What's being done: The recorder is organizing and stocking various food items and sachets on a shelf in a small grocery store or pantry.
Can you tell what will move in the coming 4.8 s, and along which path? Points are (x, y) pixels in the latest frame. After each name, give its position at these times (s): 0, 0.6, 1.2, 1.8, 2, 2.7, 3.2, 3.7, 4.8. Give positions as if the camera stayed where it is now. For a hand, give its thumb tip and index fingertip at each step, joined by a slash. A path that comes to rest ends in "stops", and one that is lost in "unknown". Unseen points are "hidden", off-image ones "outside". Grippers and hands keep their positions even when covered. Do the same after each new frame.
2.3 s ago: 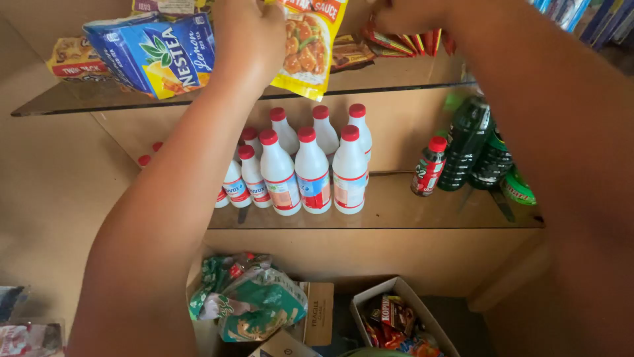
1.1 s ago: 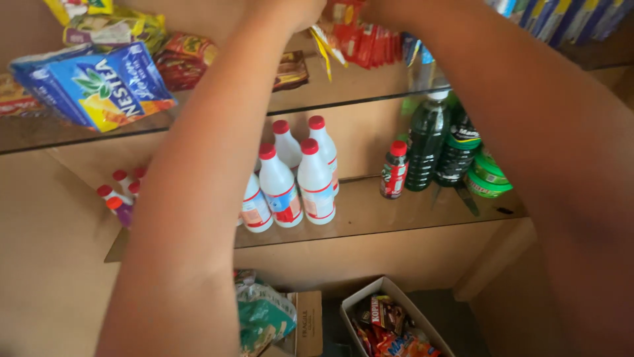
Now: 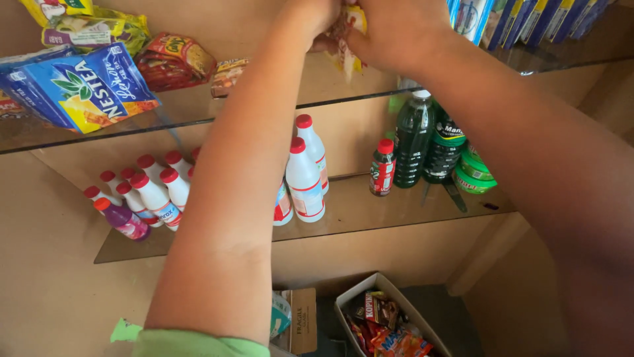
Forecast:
yellow Sarsaya sauce packets: (352, 40) (342, 55) (340, 27) (343, 51) (331, 55) stops
brown Energen sachet bundle: (230, 76) (230, 76) (230, 76) (230, 76) (232, 76) (244, 43) hidden outside outside
stack of red sachets: hidden hidden (363, 44) (350, 27) (356, 25) (380, 17) stops
left hand: outside/(347, 17) (335, 11)/(338, 21) (328, 66)/(333, 41) (335, 79)/(320, 61) (276, 88)/(264, 42) (224, 16)/(215, 1) (533, 53)/(519, 31) (610, 7)/outside (567, 14)/outside
right hand: (347, 42)/(354, 14) (348, 39)/(352, 20) (356, 27)/(364, 9) (344, 52)/(337, 9) (340, 49)/(328, 15) (335, 119)/(330, 93) (448, 104)/(557, 14) outside (601, 3)/outside

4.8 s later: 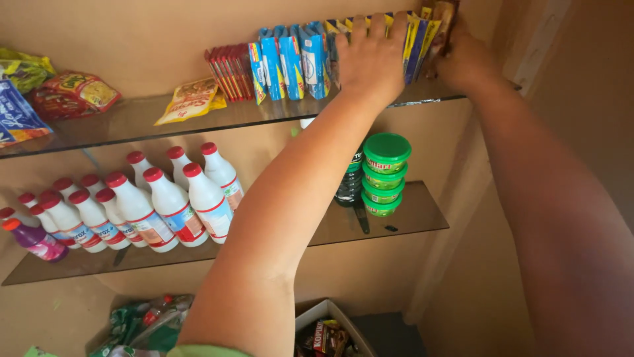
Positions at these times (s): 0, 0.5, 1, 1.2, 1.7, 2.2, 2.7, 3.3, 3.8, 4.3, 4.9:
brown Energen sachet bundle: (441, 35) (450, 42) (445, 55) (427, 59) hidden hidden hidden hidden hidden hidden hidden
blue Nestea sachet strip: (18, 114) (18, 114) (18, 114) (18, 114) (18, 114) outside (1, 105) outside outside (231, 267) (375, 303)
left hand: (389, 65)/(399, 9) (393, 61)/(409, 13) (397, 61)/(407, 34) (399, 63)/(416, 28) (173, 35)/(158, 21) outside outside outside outside (174, 298)/(179, 268) outside/(339, 325)
right hand: (439, 56)/(452, 22) (457, 45)/(484, 14) (449, 60)/(466, 42) (461, 42)/(470, 15) (206, 44)/(197, 41) (17, 127)/outside (28, 173)/outside (10, 138)/(1, 93) outside (230, 317)/(221, 283) (384, 308)/(365, 307)

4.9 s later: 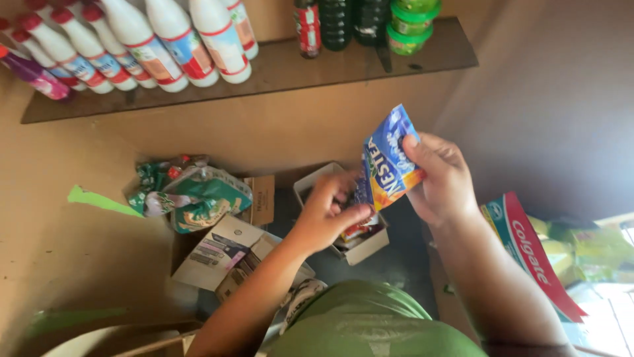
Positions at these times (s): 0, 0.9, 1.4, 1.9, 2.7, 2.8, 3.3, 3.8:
blue Nestea sachet strip: (389, 161) (340, 175) (374, 154) (343, 189) (356, 177) (348, 183) (343, 174) (368, 148)
left hand: (366, 212)/(356, 176) (327, 180)/(313, 181) (336, 203)/(333, 199) (323, 167)/(309, 173) (330, 182)/(322, 182) (330, 166)/(318, 168) (325, 154)/(312, 158) (316, 211)/(312, 200)
right hand: (413, 140)/(392, 143) (401, 152)/(355, 145) (388, 129)/(399, 113) (341, 209)/(348, 164) (376, 165)/(385, 141) (371, 170)/(364, 151) (331, 187)/(349, 138) (380, 129)/(411, 95)

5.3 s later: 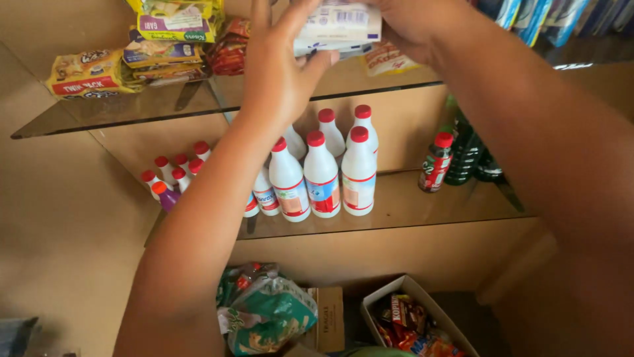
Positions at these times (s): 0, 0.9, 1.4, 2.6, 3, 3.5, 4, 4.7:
blue Nestea sachet strip: (337, 28) (339, 40) (345, 43) (345, 43) (345, 43) (345, 43) hidden hidden
yellow-green Knorr sinigang sachet strip: (178, 22) (178, 22) (178, 22) (307, 11) (396, 31) (444, 171) (521, 236) (604, 314)
bright yellow and red seasoning sachets: hidden outside outside (198, 28) (246, 54) (275, 55) hidden hidden
left hand: (332, 57)/outside (332, 70)/(328, 20) outside (176, 7)/outside (245, 50)/(223, 20) (298, 79)/(276, 38) (492, 273)/(475, 212) (544, 336)/(521, 290)
right hand: outside (354, 38)/(335, 7) (278, 45)/outside (330, 32)/(349, 8) (387, 47)/(411, 14) (449, 186)/(423, 157) (497, 273)/(494, 210) outside/(562, 244)

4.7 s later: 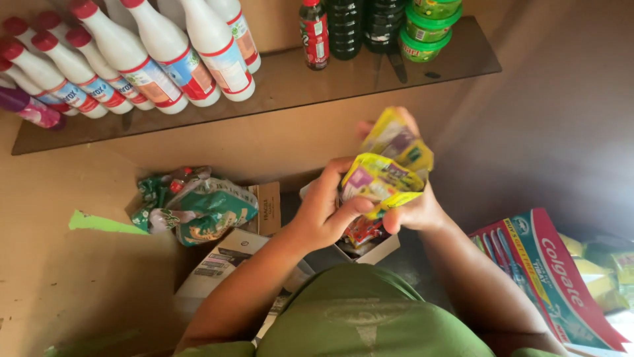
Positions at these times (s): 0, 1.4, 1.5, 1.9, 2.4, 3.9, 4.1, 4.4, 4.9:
yellow-green Knorr sinigang sachet strip: (388, 169) (422, 196) (425, 203) (413, 201) (417, 182) (406, 182) (409, 178) (435, 153) (391, 177)
left hand: (370, 204)/(358, 166) (412, 202)/(409, 187) (412, 200)/(408, 194) (397, 182)/(393, 179) (394, 170)/(388, 160) (392, 160)/(374, 161) (389, 158)/(365, 150) (384, 189)/(378, 186) (376, 169)/(362, 169)
right hand: (389, 227)/(398, 114) (427, 186)/(426, 166) (438, 175)/(437, 153) (443, 192)/(430, 153) (431, 171)/(425, 156) (459, 170)/(413, 147) (430, 171)/(421, 146) (475, 137)/(478, 110) (435, 176)/(408, 146)

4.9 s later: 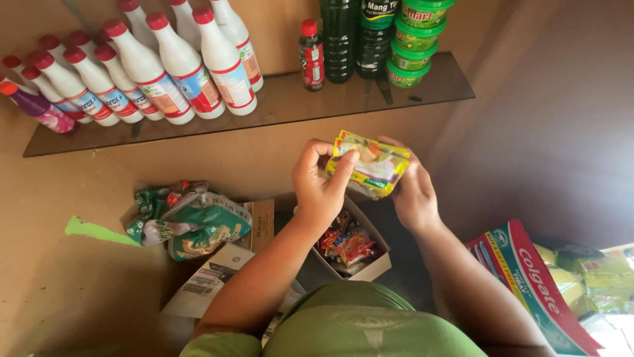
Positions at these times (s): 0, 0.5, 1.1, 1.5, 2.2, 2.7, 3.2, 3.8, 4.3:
yellow-green Knorr sinigang sachet strip: (369, 164) (387, 143) (372, 129) (314, 63) outside outside outside outside outside
left hand: (356, 155)/(343, 156) (350, 172)/(333, 154) (349, 146)/(340, 127) (292, 66)/(292, 43) outside outside outside outside outside
right hand: (405, 162)/(384, 139) (405, 144)/(415, 115) (397, 139)/(390, 105) (335, 92)/(332, 45) outside outside outside outside outside

